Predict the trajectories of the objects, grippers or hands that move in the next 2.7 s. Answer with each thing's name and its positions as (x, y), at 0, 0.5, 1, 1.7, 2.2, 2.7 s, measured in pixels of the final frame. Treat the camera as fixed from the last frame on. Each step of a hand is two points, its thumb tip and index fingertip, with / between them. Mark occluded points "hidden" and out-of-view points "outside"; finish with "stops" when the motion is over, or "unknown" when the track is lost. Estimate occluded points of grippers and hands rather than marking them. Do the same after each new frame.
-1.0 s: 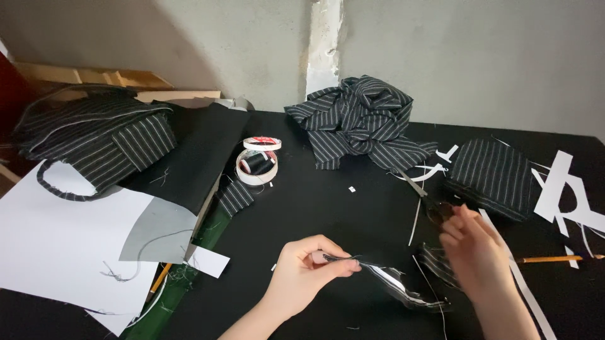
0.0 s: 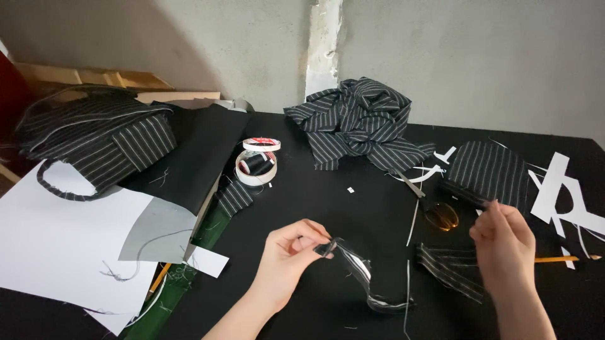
pinstriped fabric strip with white lining: (360, 272) (354, 268) (352, 265) (353, 264) (334, 284) (355, 251)
thin white paper sliver: (407, 296) (406, 294) (390, 241) (377, 197) stops
left hand: (332, 252)/(331, 246) (326, 240)/(325, 238) (323, 232)/(321, 228) (322, 239)/(327, 231) (365, 244)/(370, 224) (353, 259)/(348, 252)
right hand: (494, 203)/(489, 214) (387, 287)/(416, 290) (392, 168)/(409, 164) (524, 173)/(507, 137) (374, 260)/(367, 220) (371, 247)/(379, 258)

